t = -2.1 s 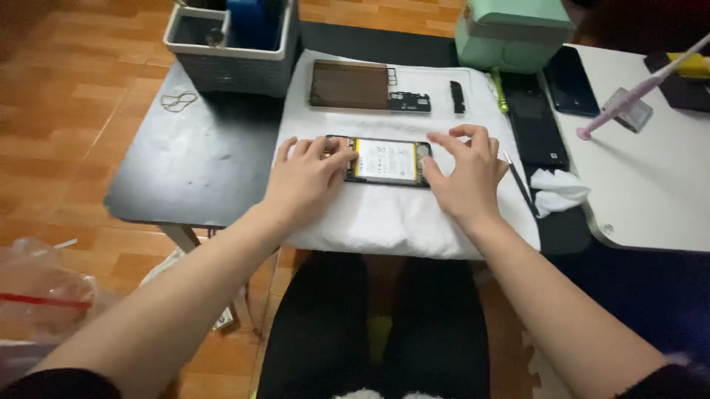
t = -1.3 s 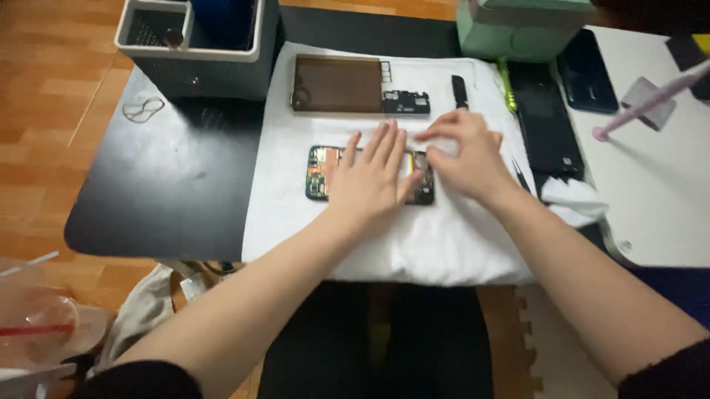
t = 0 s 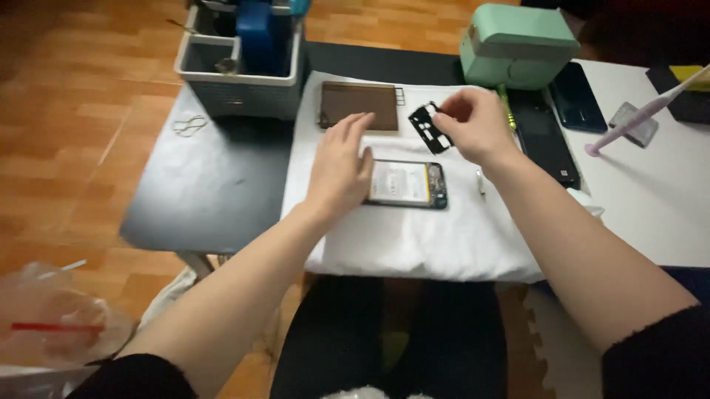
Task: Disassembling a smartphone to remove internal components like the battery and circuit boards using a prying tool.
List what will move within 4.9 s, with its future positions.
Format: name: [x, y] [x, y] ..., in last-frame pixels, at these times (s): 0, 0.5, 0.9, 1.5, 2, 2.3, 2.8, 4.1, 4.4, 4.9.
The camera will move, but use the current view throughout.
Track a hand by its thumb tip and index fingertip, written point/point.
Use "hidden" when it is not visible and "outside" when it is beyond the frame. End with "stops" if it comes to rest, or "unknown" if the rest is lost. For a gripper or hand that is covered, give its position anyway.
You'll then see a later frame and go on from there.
opened smartphone with exposed battery: [390, 183] [403, 178] [404, 194] [407, 193] [408, 192] [408, 192] [407, 189] [407, 190] stops
black motherboard cover plate: [432, 127] [455, 121] [441, 129] stops
thin antenna cable: [453, 92] [453, 92] [453, 92] [453, 92] [453, 92] [453, 92] [463, 95] [469, 95] [458, 120] [433, 178]
left hand: [366, 152]/[373, 113] [351, 179]/[369, 167] [352, 183]/[365, 183] [352, 187]/[367, 186] [354, 189]/[365, 184] [358, 188]/[367, 181] [351, 181]/[355, 179] [354, 178]/[353, 171] [348, 182]/[350, 159] [373, 184]/[353, 167]
right hand: [435, 121]/[441, 111] [467, 124]/[478, 110] [486, 107]/[482, 103] [477, 94]/[472, 90] [472, 95]/[468, 92] [445, 84]/[446, 90] [429, 91]/[432, 92] [435, 90]/[440, 96] [434, 63]/[437, 62] [385, 174]/[384, 172]

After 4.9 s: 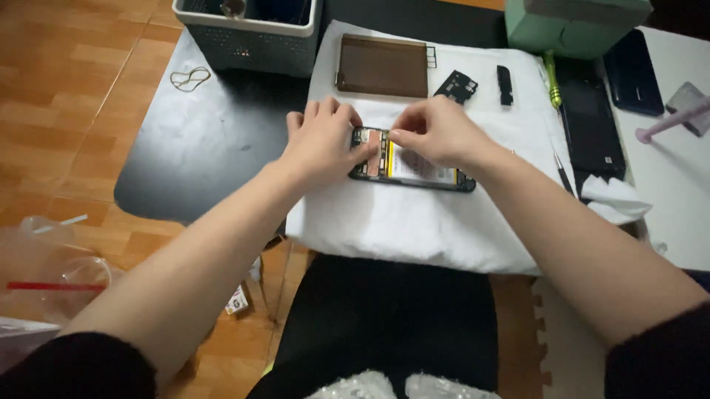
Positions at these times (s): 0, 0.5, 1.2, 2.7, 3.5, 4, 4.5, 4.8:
opened smartphone with exposed battery: [412, 161] [413, 169] [405, 178] [411, 187] stops
thin antenna cable: [444, 144] [436, 151] [433, 165] [425, 167] [484, 188] [495, 181] stops
left hand: [378, 148]/[357, 127] [378, 158]/[353, 143] [350, 159]/[353, 135] [353, 158]/[358, 140] [400, 140]/[399, 130] [402, 145]/[403, 140] stops
right hand: [393, 137]/[391, 134] [376, 135]/[378, 134] [357, 155]/[362, 158] [369, 156]/[372, 149] [403, 146]/[402, 149] [409, 150]/[409, 155] stops

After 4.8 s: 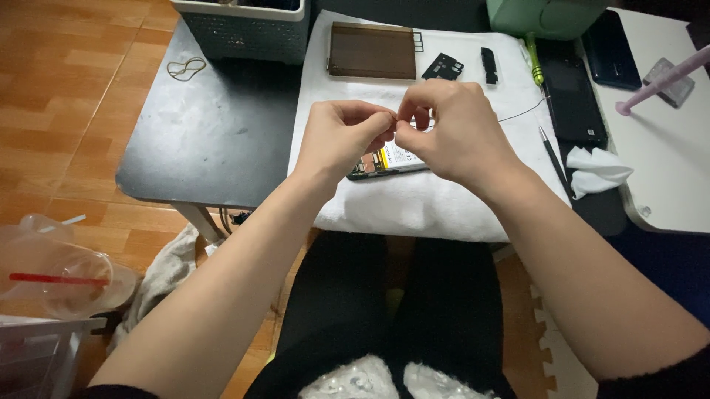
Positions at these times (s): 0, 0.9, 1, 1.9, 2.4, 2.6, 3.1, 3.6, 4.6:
thin antenna cable: [477, 123] [435, 149] [441, 172] [468, 186] [473, 184] [473, 181] [444, 165] [422, 140] [402, 122]
left hand: [390, 121]/[395, 115] [388, 121]/[391, 114] [387, 124]/[393, 114] [399, 128]/[406, 128] [393, 138]/[402, 141] [393, 139]/[399, 141] [376, 135]/[384, 134] [327, 138]/[338, 132] [327, 141]/[336, 138]
right hand: [398, 122]/[399, 127] [401, 129]/[396, 129] [399, 121]/[395, 123] [404, 130]/[400, 136] [397, 137]/[395, 144] [397, 138]/[401, 148] [388, 140]/[387, 147] [354, 134]/[357, 129] [346, 132]/[353, 131]

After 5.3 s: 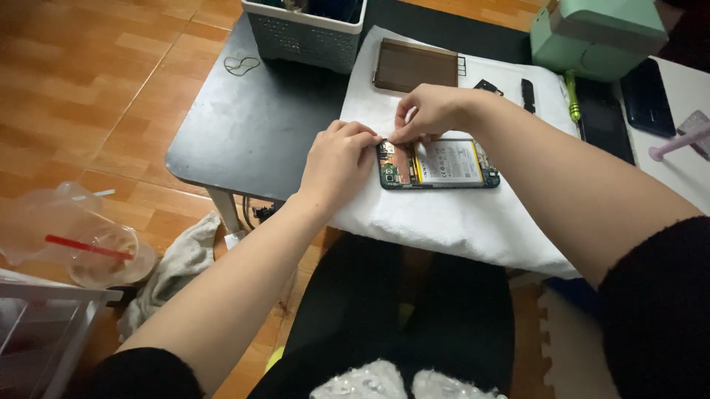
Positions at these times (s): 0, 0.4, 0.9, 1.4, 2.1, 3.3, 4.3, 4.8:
thin antenna cable: [444, 139] [444, 142] [445, 143] [452, 146] [442, 138] [460, 144] [464, 140] [467, 138]
left hand: [367, 148]/[377, 145] [367, 148]/[377, 142] [369, 150]/[383, 140] [374, 162]/[384, 149] [367, 152]/[391, 147] [424, 174]/[436, 143] [425, 168]/[451, 142] [426, 159]/[452, 133]
right hand: [389, 145]/[401, 138] [391, 139]/[395, 141] [390, 142]/[395, 138] [393, 143]/[394, 137] [478, 139]/[477, 133] [505, 169]/[494, 158] [490, 172]/[492, 164] [488, 177]/[492, 169]

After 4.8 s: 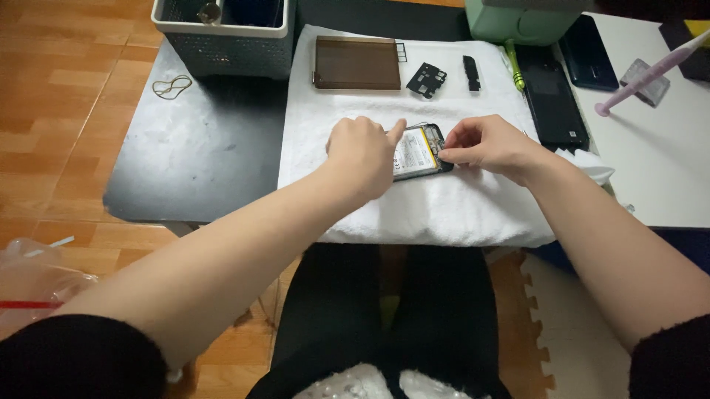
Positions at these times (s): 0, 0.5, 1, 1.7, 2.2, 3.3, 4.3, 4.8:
thin antenna cable: [412, 126] [405, 128] [422, 125] [420, 126] [423, 128] [425, 142] stops
left hand: [375, 155]/[396, 125] [373, 114]/[379, 96] [435, 149]/[425, 121] [434, 150]/[429, 125] [436, 137]/[437, 120] [440, 144]/[442, 136] stops

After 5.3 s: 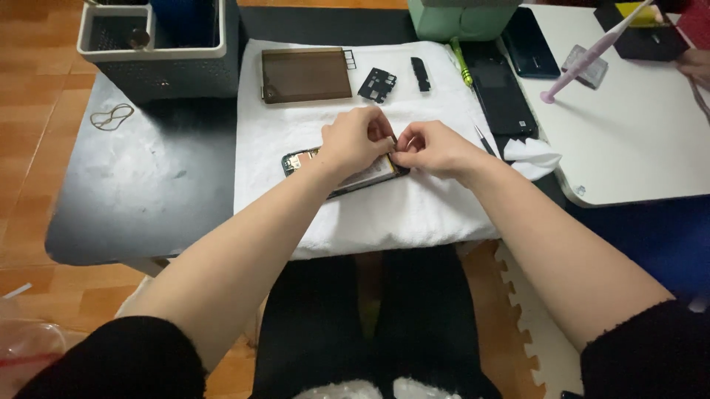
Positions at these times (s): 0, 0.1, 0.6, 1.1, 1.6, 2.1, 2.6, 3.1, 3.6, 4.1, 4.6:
thin antenna cable: [377, 141] [373, 134] [349, 135] [341, 140] [334, 143] [335, 141] [325, 143] [334, 141] [343, 139] [352, 137] [352, 137]
left hand: [391, 145]/[389, 135] [380, 137]/[378, 126] [324, 147]/[323, 139] [305, 149]/[309, 147] [284, 177]/[294, 156] [290, 175]/[289, 157] [282, 157]/[285, 148] [354, 170]/[334, 142] [364, 178]/[336, 144] [378, 180]/[339, 144] [372, 161]/[346, 137]
right hand: [398, 161]/[399, 154] [394, 162]/[399, 153] [392, 155]/[380, 129] [384, 157]/[374, 136] [388, 157]/[385, 143] [375, 158]/[372, 121] [345, 174]/[350, 137] [356, 178]/[347, 139] [358, 148]/[351, 130] [368, 101]/[380, 64] [377, 110]/[381, 64]

